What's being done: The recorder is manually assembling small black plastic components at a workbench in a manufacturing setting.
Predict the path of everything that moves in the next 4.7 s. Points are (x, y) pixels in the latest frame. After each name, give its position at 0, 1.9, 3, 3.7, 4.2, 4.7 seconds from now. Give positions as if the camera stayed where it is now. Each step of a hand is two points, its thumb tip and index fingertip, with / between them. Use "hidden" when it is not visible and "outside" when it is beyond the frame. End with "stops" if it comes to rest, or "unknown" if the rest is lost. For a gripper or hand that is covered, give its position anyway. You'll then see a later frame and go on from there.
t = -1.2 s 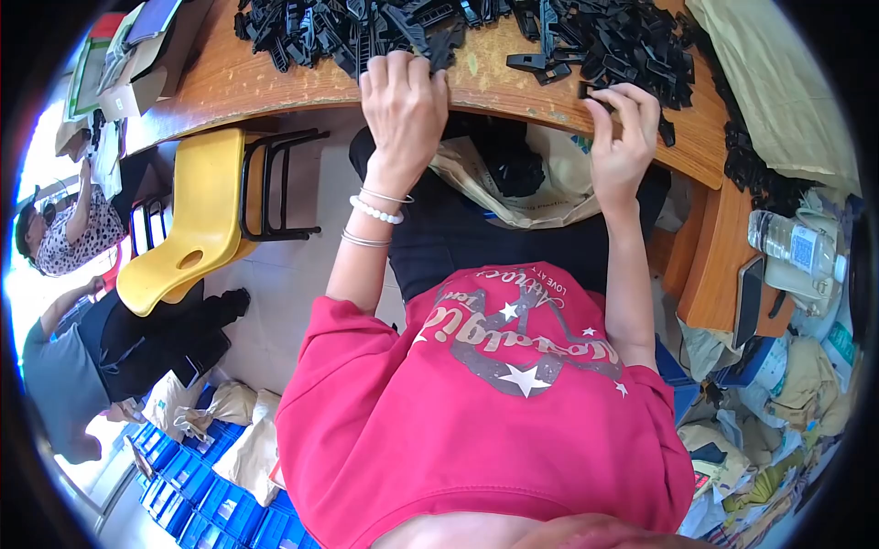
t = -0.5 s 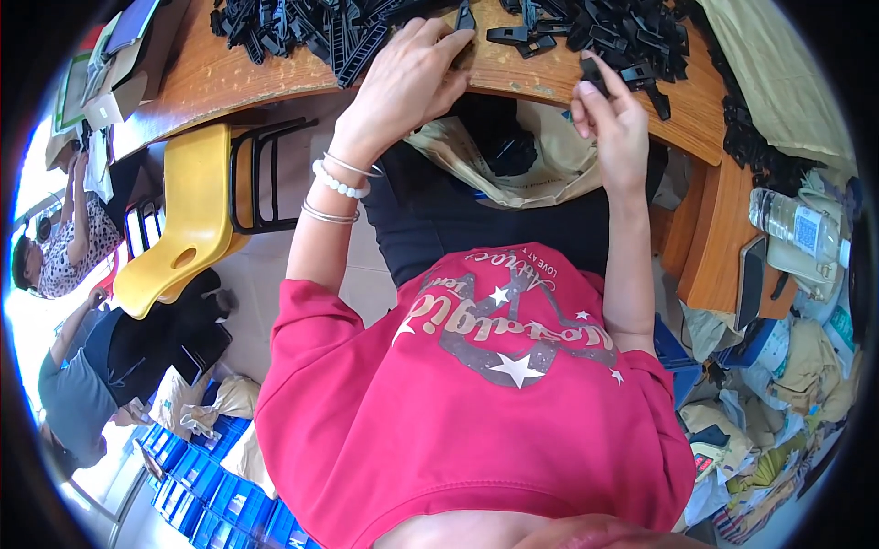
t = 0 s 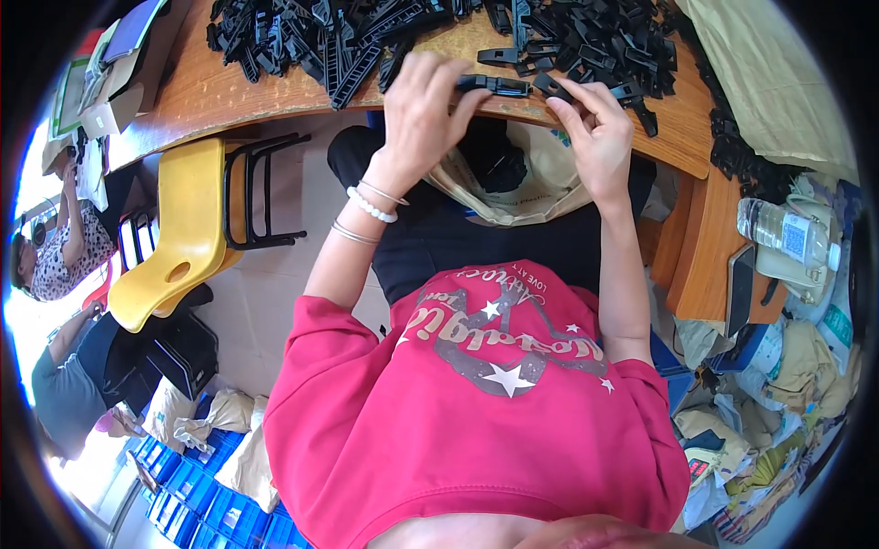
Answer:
long black plastic buckle base: hidden hidden (428, 54) (476, 81) (474, 86) (468, 89)
small black plastic cap: (497, 56) (497, 56) (499, 63) (529, 67) (509, 80) (489, 91)
left hand: (482, 87)/(468, 76) (495, 94)/(497, 74) (431, 82)/(428, 70) (451, 86)/(453, 65) (452, 92)/(455, 71) (466, 103)/(470, 77)
right hand: (550, 101)/(556, 81) (549, 114)/(552, 91) (499, 71)/(501, 55) (526, 75)/(529, 53) (519, 96)/(527, 76) (499, 106)/(500, 85)

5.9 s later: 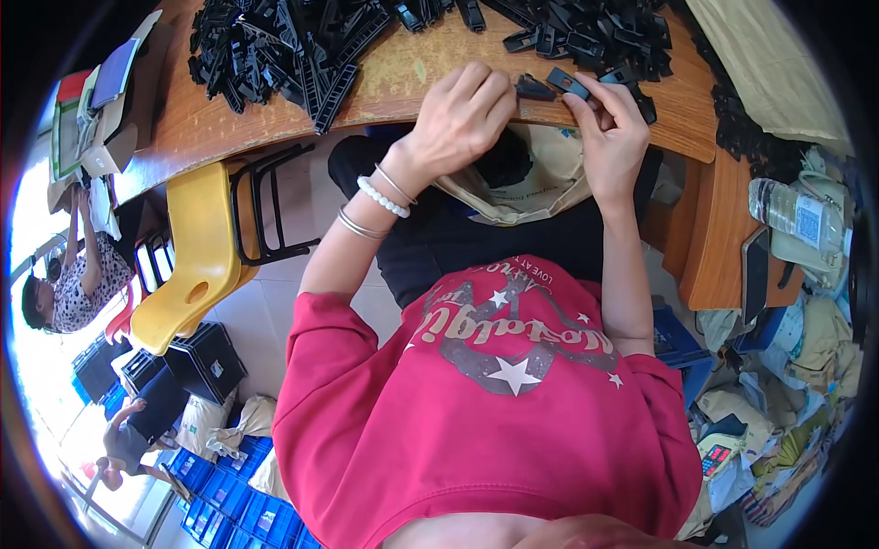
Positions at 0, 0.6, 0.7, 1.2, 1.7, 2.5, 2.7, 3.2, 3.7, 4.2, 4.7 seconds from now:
long black plastic buckle base: (529, 89) (507, 93) (501, 96) hidden hidden hidden hidden hidden hidden hidden hidden
small black plastic cap: (567, 84) (541, 93) (523, 97) hidden hidden hidden hidden hidden hidden hidden hidden
long black plastic buckle base: hidden hidden hidden (351, 83) (521, 96) (512, 104) hidden hidden hidden hidden hidden
small black plastic cap: (647, 108) (647, 108) (647, 108) (656, 117) (596, 91) (539, 106) hidden hidden hidden hidden hidden
long black plastic buckle base: hidden hidden hidden hidden hidden hidden hidden (465, 69) (497, 60) (515, 102) (528, 104)
small black plastic cap: hidden hidden hidden (618, 77) (618, 77) (618, 77) (618, 77) (618, 77) (609, 87) (613, 83) (566, 112)
left hand: (497, 108)/(514, 88) (495, 105)/(500, 82) (500, 109)/(505, 85) (356, 100)/(341, 90) (512, 105)/(511, 79) (512, 111)/(518, 89) (468, 78)/(462, 56) (443, 68)/(445, 58) (491, 51)/(486, 41) (491, 106)/(489, 84) (506, 108)/(515, 87)
right hand: (572, 95)/(576, 73) (548, 107)/(545, 82) (535, 111)/(530, 85) (641, 107)/(653, 95) (589, 108)/(587, 76) (548, 118)/(546, 95) (584, 115)/(583, 100) (641, 88)/(640, 79) (609, 94)/(614, 74) (615, 92)/(627, 76) (574, 127)/(577, 104)

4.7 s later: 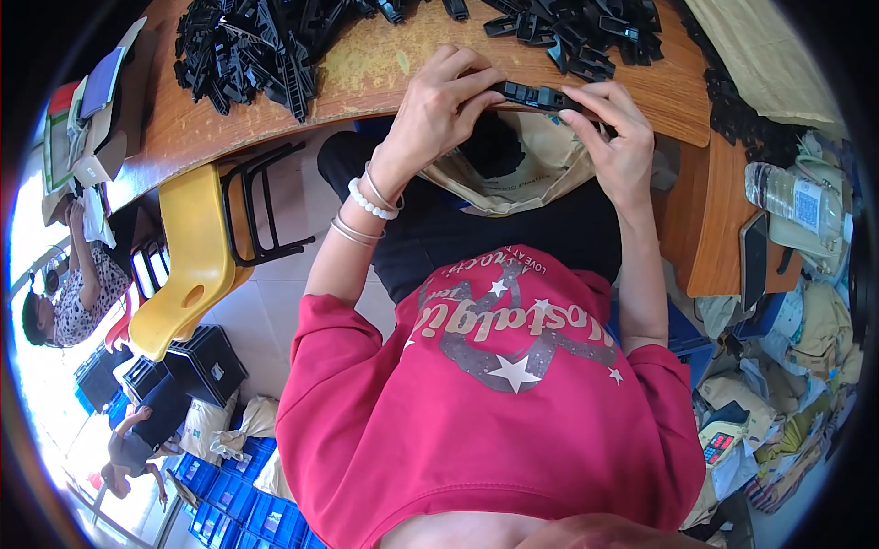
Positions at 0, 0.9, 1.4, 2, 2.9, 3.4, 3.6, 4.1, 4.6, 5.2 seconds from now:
long black plastic buckle base: hidden (475, 43) (484, 85) (477, 81) hidden hidden hidden hidden hidden hidden
small black plastic cap: hidden (539, 54) (536, 64) (525, 81) hidden hidden hidden hidden hidden hidden
long black plastic buckle base: hidden hidden hidden hidden hidden (484, 62) (474, 64) (485, 76) (486, 82) hidden
small black plastic cap: hidden hidden hidden hidden (607, 66) (604, 72) (572, 69) (563, 69) (534, 79) hidden
left hand: (494, 97)/(503, 75) (464, 47)/(481, 23) (461, 88)/(457, 67) (456, 89)/(457, 67) (395, 19)/outside (468, 72)/(483, 40) (465, 71)/(460, 37) (466, 86)/(465, 61) (465, 93)/(467, 69) (440, 36)/(450, 13)
right hand: (564, 115)/(566, 90) (546, 58)/(541, 45) (531, 67)/(538, 37) (537, 92)/(540, 72) (604, 75)/(619, 56) (604, 68)/(605, 57) (580, 66)/(586, 55) (560, 74)/(566, 60) (546, 94)/(551, 74) (542, 91)/(540, 73)

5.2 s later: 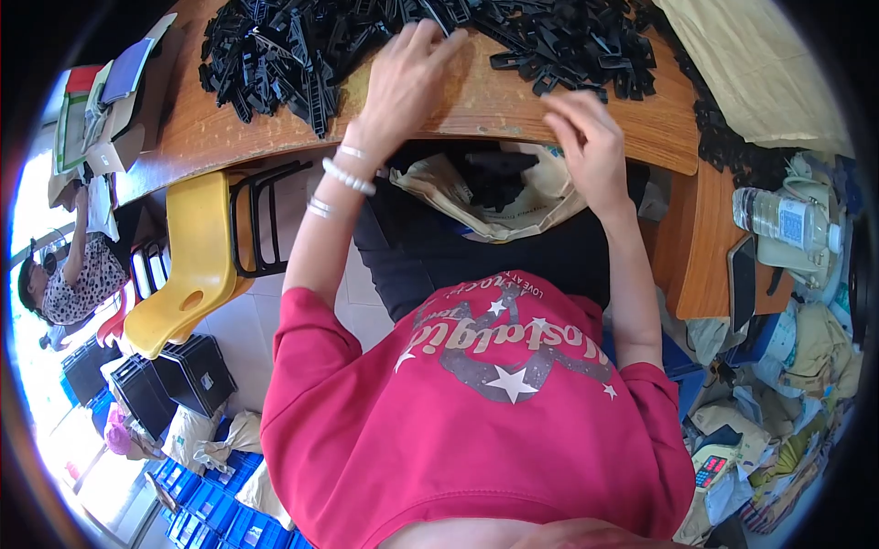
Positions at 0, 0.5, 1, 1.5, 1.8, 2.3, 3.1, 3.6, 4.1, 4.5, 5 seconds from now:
long black plastic buckle base: hidden (503, 104) (486, 105) (484, 108) hidden hidden hidden hidden hidden hidden hidden
small black plastic cap: hidden (547, 80) (530, 106) (528, 112) hidden hidden hidden hidden hidden hidden hidden
long black plastic buckle base: hidden hidden hidden hidden hidden (468, 86) (477, 102) hidden hidden hidden hidden
small black plastic cap: hidden hidden hidden hidden hidden (555, 83) (500, 103) hidden hidden hidden hidden
small black plastic cap: hidden hidden hidden hidden hidden hidden hidden (533, 68) (556, 102) (520, 106) hidden
left hand: (454, 69)/(465, 48) (477, 112)/(507, 94) (460, 107)/(463, 88) (465, 112)/(468, 94) (453, 94)/(451, 69) (495, 114)/(494, 90) (474, 116)/(478, 93) (468, 45)/(478, 25) (488, 92)/(496, 70) (495, 104)/(503, 83) (438, 75)/(426, 65)
right hand: (543, 124)/(542, 108) (536, 95)/(541, 79) (534, 122)/(536, 101) (535, 128)/(534, 104) (531, 144)/(528, 123) (550, 99)/(554, 82) (505, 114)/(505, 93) (535, 77)/(537, 66) (555, 115)/(563, 97) (530, 122)/(537, 104) (509, 68)/(512, 53)

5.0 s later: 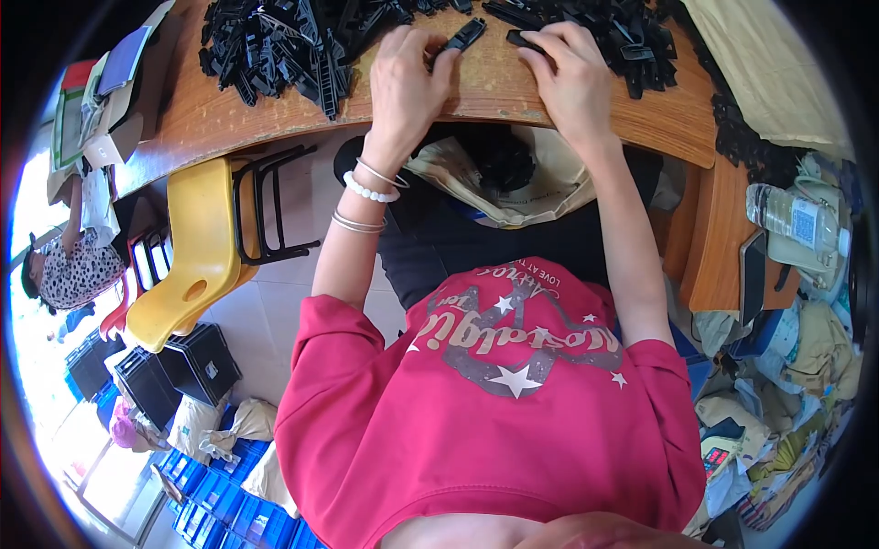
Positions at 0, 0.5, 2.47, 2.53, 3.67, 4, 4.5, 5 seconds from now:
long black plastic buckle base: (457, 40) (501, 83) hidden hidden hidden hidden hidden hidden
small black plastic cap: (525, 40) (560, 76) hidden hidden hidden hidden hidden hidden
long black plastic buckle base: hidden hidden (526, 70) (525, 71) (510, 119) hidden hidden hidden
small black plastic cap: hidden hidden (544, 55) (539, 57) (538, 121) hidden hidden hidden
long black plastic buckle base: hidden hidden hidden hidden hidden hidden (476, 50) (514, 86)
small black plastic cap: hidden hidden hidden hidden hidden (522, 12) (528, 31) (553, 60)
left hand: (454, 54)/(441, 44) (474, 85)/(481, 64) (509, 66)/(532, 41) (499, 60)/(511, 35) (482, 50)/(485, 42) outside (466, 87)/(484, 70) (487, 92)/(489, 70)
right hand: (528, 49)/(532, 34) (562, 89)/(564, 72) (540, 65)/(546, 42) (542, 73)/(547, 51) (548, 120)/(545, 101) (522, 13)/(531, 6) (525, 44)/(535, 21) (559, 59)/(552, 40)

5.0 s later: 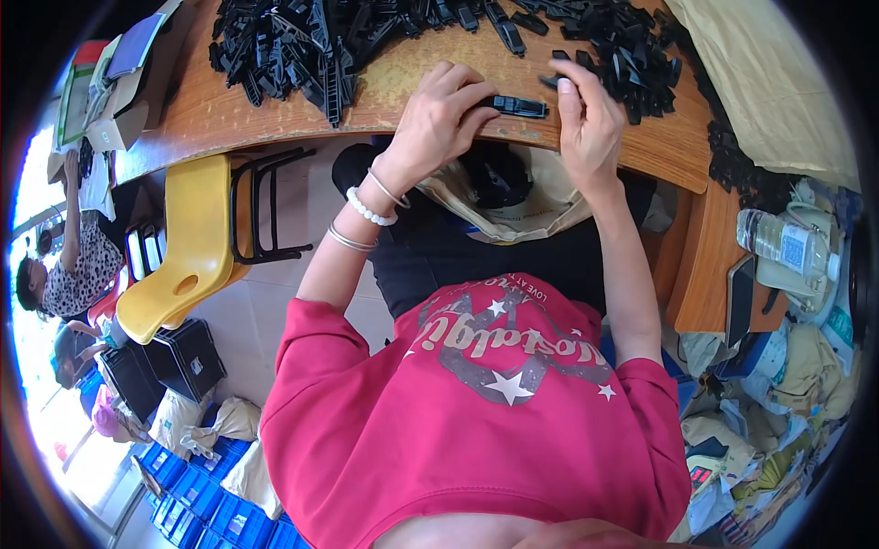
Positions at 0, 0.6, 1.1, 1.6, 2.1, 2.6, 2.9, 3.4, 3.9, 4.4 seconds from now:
small black plastic cap: (554, 82) (525, 106) hidden hidden hidden hidden hidden hidden hidden hidden
long black plastic buckle base: (504, 29) (504, 29) (504, 60) (507, 96) (497, 135) hidden hidden hidden hidden hidden
small black plastic cap: (560, 59) (560, 59) (555, 68) (546, 98) (529, 145) hidden hidden hidden hidden hidden
long black plastic buckle base: hidden hidden hidden hidden hidden hidden (521, 74) (516, 99) hidden hidden
small black plastic cap: hidden hidden hidden (576, 62) (576, 62) (560, 90) (582, 88) (544, 103) hidden hidden
small black plastic cap: hidden hidden hidden hidden hidden hidden hidden (575, 69) (572, 66) (592, 105)
left hand: (487, 111)/(491, 89) (497, 114)/(506, 93) (521, 74)/(512, 50) (487, 102)/(490, 81) (503, 103)/(505, 79) (532, 26)/(539, 9) (522, 81)/(518, 55) (510, 107)/(516, 88) (534, 2)/outside (524, 66)/(524, 46)
right hand: (560, 82)/(555, 63) (525, 119)/(526, 100) (548, 70)/(558, 56) (556, 110)/(557, 91) (536, 93)/(534, 80) (561, 95)/(559, 79) (580, 106)/(577, 78) (554, 111)/(555, 92) (557, 66)/(571, 60) (585, 107)/(595, 93)

